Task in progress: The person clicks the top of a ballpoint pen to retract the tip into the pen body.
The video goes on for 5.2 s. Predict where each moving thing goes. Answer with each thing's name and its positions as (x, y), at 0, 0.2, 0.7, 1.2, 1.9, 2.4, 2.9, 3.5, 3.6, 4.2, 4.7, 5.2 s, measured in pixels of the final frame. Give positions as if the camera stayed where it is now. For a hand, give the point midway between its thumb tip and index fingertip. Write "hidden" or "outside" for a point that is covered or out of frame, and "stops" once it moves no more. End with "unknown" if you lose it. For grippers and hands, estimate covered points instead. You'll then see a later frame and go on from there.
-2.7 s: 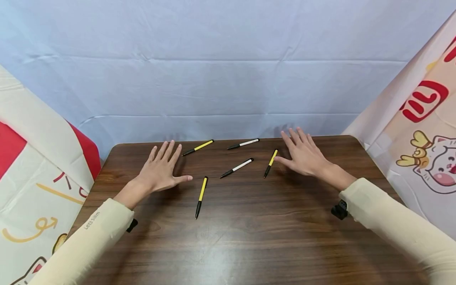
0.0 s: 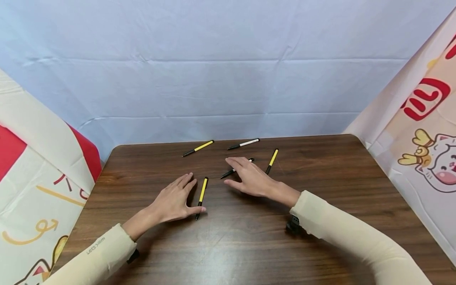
yellow and black ballpoint pen: (202, 198) (202, 198) (202, 198) (202, 198) (203, 198) (202, 197) (200, 196) (200, 194) (201, 194) (202, 191) (202, 189) (204, 187)
white and black ballpoint pen: (232, 171) (232, 171) (232, 171) (232, 171) (232, 171) (232, 171) (232, 171) (239, 166) stops
right hand: (231, 170) (226, 171) (218, 173) (214, 176) (210, 180) (212, 180) (213, 181) (217, 179) (217, 178) (219, 174) stops

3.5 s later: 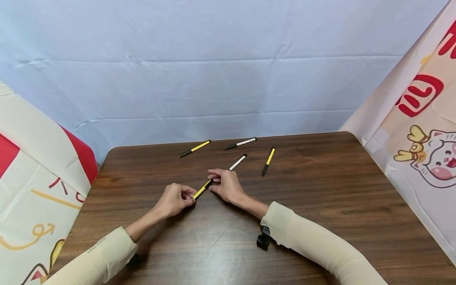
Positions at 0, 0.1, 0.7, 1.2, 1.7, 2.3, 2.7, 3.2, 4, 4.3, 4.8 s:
yellow and black ballpoint pen: (197, 195) (198, 194) (199, 192) (199, 189) (201, 187) (206, 186) (208, 188) (210, 188) (210, 188) (208, 186) (203, 187)
left hand: (201, 198) (201, 197) (203, 194) (203, 191) (206, 189) (212, 189) (216, 190) (218, 190) (219, 189) (217, 188) (211, 190)
right hand: (214, 179) (214, 178) (216, 174) (216, 172) (217, 171) (216, 167) (214, 167) (212, 167) (213, 167) (211, 165) (207, 167)

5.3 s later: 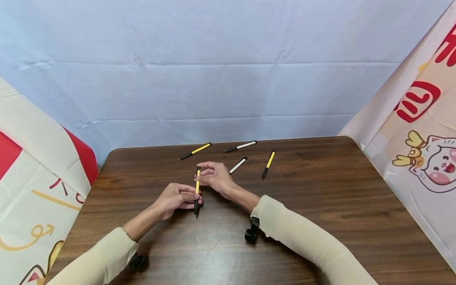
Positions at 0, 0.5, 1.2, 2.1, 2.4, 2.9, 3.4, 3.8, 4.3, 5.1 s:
yellow and black ballpoint pen: (197, 191) (192, 194) (186, 197) (181, 199) stops
left hand: (205, 195) (199, 197) (194, 200) (188, 203) (187, 203) (186, 202) (182, 191) (180, 176) (183, 163) (190, 153)
right hand: (202, 172) (195, 175) (191, 178) (188, 181) (187, 182) (188, 182) (193, 173) (198, 162) (204, 153) (208, 146)

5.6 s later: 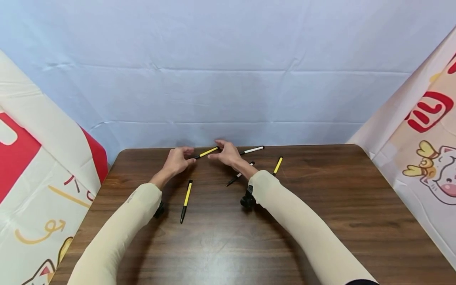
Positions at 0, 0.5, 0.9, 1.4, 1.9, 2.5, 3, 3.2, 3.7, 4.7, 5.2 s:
yellow and black ballpoint pen: (204, 154) (203, 154) (203, 154) (204, 155) (207, 155) (211, 156) (214, 158) (216, 159) (219, 158) stops
left hand: (200, 154) (202, 155) (202, 157) (202, 157) (206, 159) (210, 162) (215, 165) (218, 166) (223, 165) stops
right hand: (216, 148) (218, 148) (219, 148) (219, 148) (223, 146) stops

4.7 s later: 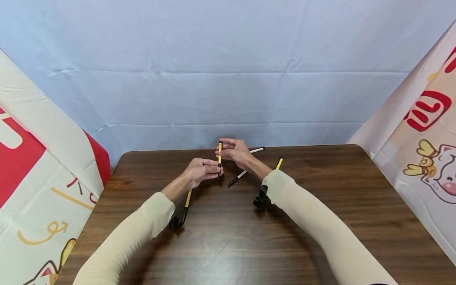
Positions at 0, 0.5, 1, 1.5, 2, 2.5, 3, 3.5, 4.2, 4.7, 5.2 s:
yellow and black ballpoint pen: (219, 161) (221, 161) (219, 162) (219, 163) (218, 168) (215, 175) (210, 183) (207, 190) (205, 198) (204, 201) (204, 203)
left hand: (225, 166) (226, 166) (225, 167) (224, 170) (224, 177) (220, 183) (215, 189) (212, 196) (210, 205) (208, 210) (207, 211)
right hand: (224, 146) (225, 147) (223, 146) (224, 148) (223, 154) (218, 159) (213, 166) (211, 173) (211, 181) (209, 185) (209, 186)

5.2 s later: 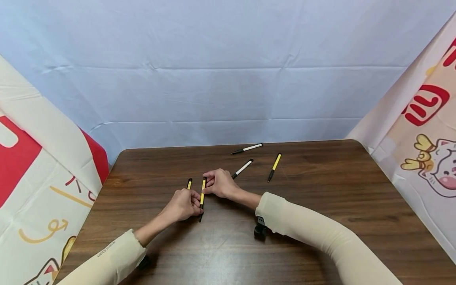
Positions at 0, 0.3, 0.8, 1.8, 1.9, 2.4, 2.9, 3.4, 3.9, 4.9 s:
left hand: (206, 208) (206, 207) (206, 207) (209, 194) (210, 191) (215, 180) (223, 173) (232, 170) (235, 170) (238, 174)
right hand: (208, 183) (207, 184) (207, 185) (220, 182) (223, 182) (235, 178) (249, 173) (255, 166) (257, 160) (254, 160)

